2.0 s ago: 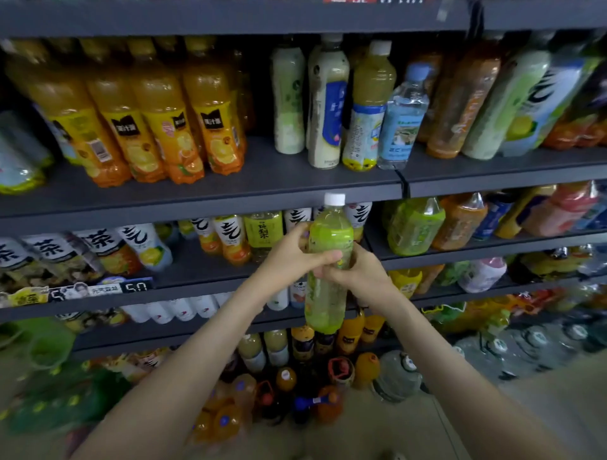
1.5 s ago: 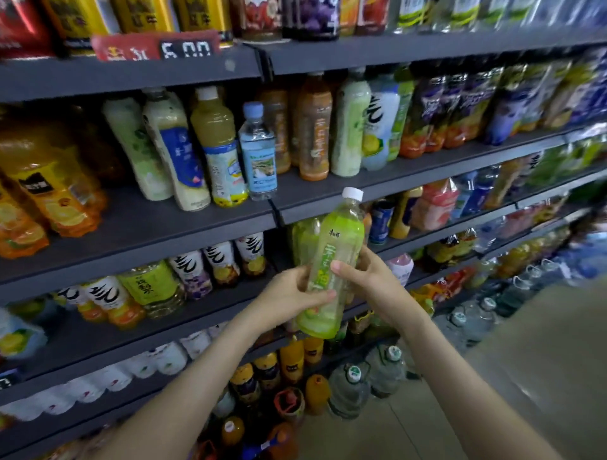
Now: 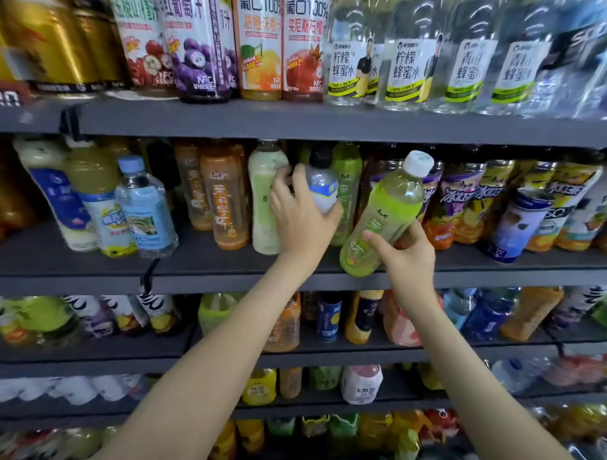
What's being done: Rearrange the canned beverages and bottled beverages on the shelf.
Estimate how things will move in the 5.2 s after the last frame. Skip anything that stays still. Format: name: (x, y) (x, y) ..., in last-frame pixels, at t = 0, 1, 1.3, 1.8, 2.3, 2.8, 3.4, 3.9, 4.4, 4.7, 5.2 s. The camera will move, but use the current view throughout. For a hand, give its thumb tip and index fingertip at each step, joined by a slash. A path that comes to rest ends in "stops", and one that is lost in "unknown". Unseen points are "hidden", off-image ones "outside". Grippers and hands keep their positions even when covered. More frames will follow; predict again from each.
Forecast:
green tea bottle with white cap: (384, 216) (306, 200) stops
lemon sparkling water bottle with black cap: (321, 188) (250, 240) (235, 268) (151, 378) (82, 339) (85, 338) (84, 337) outside outside outside outside
left hand: (338, 202)/(300, 170) (255, 222)/(224, 192) (238, 255)/(216, 218) (143, 362)/(129, 319) outside (44, 319)/(3, 296) (59, 301)/(13, 285) outside outside outside outside
right hand: (366, 232)/(382, 218) (296, 208)/(327, 195) (275, 231)/(290, 224) (129, 417)/(146, 370) (33, 367)/(72, 341) (46, 357)/(71, 337) (38, 358)/(68, 337) outside outside outside outside

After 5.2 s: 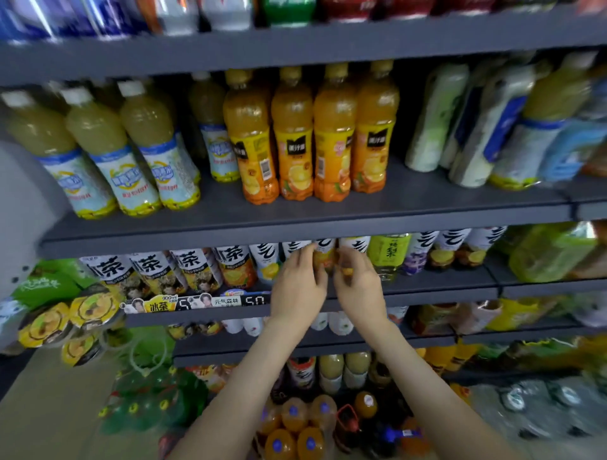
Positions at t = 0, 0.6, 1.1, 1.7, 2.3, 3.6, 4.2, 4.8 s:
yellow drink bottle with light blue label and white cap: (543, 121) (543, 121) (535, 127) (522, 138) (440, 239) (210, 155) (212, 161) (212, 161)
left hand: (321, 262)/(315, 238) (595, 210)/(571, 184) (555, 159)/(535, 135) (558, 157)/(524, 142) (460, 266)/(454, 226) (175, 203)/(158, 147) (273, 220)/(274, 181) (499, 212)/(501, 176)
right hand: (337, 267)/(337, 250) outside (573, 159)/(590, 136) (573, 167)/(602, 128) (455, 273)/(455, 233) (196, 183)/(217, 136) (282, 214)/(288, 187) (583, 216)/outside

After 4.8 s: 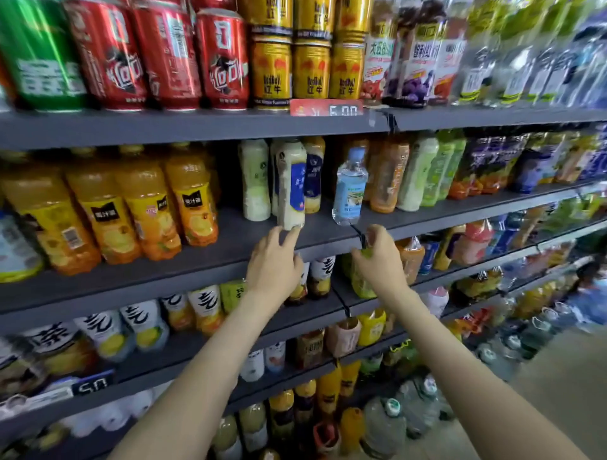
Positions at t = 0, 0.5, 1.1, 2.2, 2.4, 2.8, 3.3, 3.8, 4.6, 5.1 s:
clear water bottle with blue cap and label: (350, 187) (354, 186) (549, 170) outside outside outside outside outside hidden hidden
blue and lavender almond drink can: (531, 171) (531, 171) (531, 171) (531, 171) (531, 171) (531, 171) (531, 171) (531, 171) (530, 166) (526, 183)
left hand: (297, 250)/(295, 222) (334, 213)/(329, 191) (534, 200)/(520, 181) outside outside outside outside outside (541, 194)/(528, 185) (519, 206)/(511, 190)
right hand: (355, 245)/(369, 225) (339, 194)/(357, 189) (531, 182)/(538, 168) outside outside outside outside outside (526, 177)/(526, 175) (525, 201)/(512, 189)

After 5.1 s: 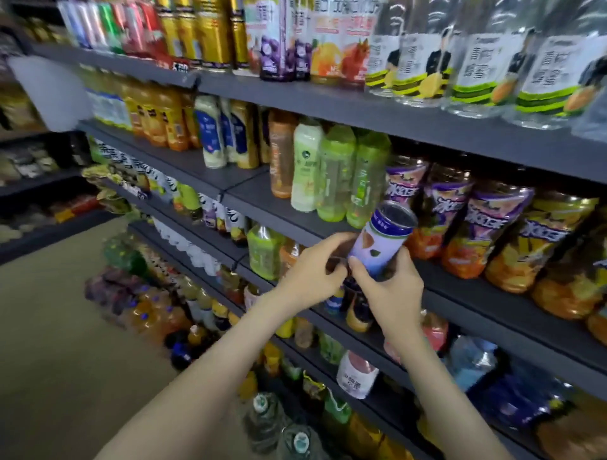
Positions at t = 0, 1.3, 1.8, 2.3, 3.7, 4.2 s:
blue and lavender almond drink can: (381, 240) (19, 51) (59, 19) (65, 18) hidden hidden
left hand: (343, 261)/(358, 237) (37, 77)/(31, 65) (66, 33)/(65, 27) (72, 35)/(65, 19) (253, 182)/(263, 161) (238, 180)/(243, 162)
right hand: (352, 259)/(374, 242) (22, 69)/(19, 49) (63, 38)/(73, 24) (61, 44)/(66, 30) (273, 212)/(300, 210) (290, 176)/(325, 178)

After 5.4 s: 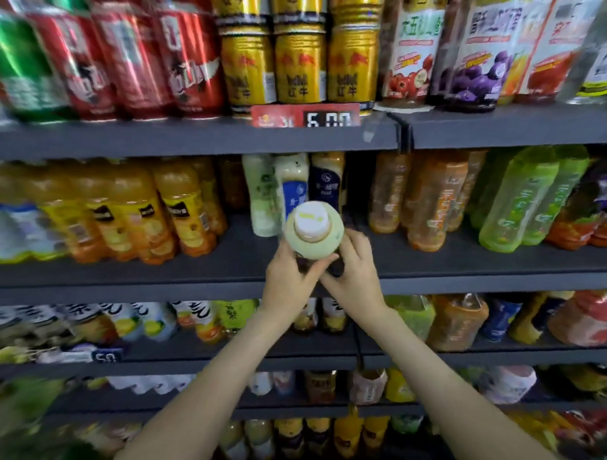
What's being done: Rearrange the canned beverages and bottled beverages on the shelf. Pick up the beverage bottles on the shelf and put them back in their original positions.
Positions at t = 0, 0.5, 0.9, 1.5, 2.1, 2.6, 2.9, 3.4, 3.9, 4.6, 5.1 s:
pale green and white drink bottle: (313, 235) (254, 209) (253, 205) (265, 212) stops
orange juice bottle with white cap and label: outside outside outside outside outside outside outside outside outside outside (582, 10)
left hand: (338, 253)/(307, 231) (268, 221)/(247, 205) (268, 219)/(253, 203) (426, 267)/(413, 251) outside outside outside outside outside outside (509, 72)/(463, 25)
right hand: (317, 259)/(330, 228) (255, 243)/(270, 218) (263, 237)/(276, 207) (444, 275)/(442, 263) outside outside outside outside outside outside (581, 2)/(600, 4)

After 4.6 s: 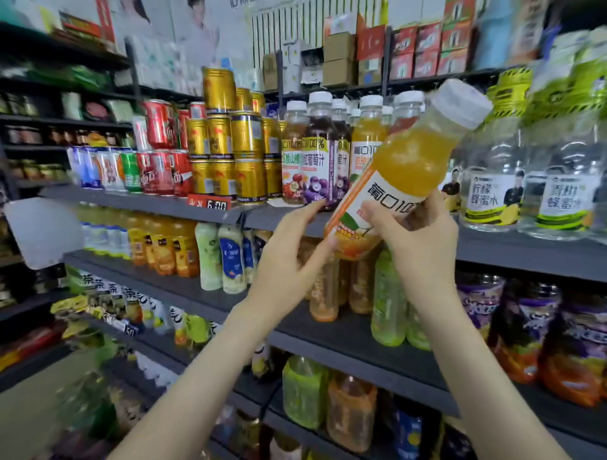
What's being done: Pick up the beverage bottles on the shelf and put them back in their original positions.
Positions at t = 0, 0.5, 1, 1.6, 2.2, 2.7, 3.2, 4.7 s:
orange juice bottle with white cap and label: (403, 173) (372, 154) (359, 155) (364, 170) (364, 170) hidden hidden hidden
left hand: (337, 235)/(325, 198) (320, 189)/(302, 160) (330, 187)/(313, 162) (305, 254)/(316, 246) (455, 394)/(462, 381) outside unknown
right hand: (366, 208)/(387, 186) (343, 153)/(390, 150) (340, 192)/(361, 180) (318, 263)/(323, 243) (468, 405)/(474, 374) outside unknown

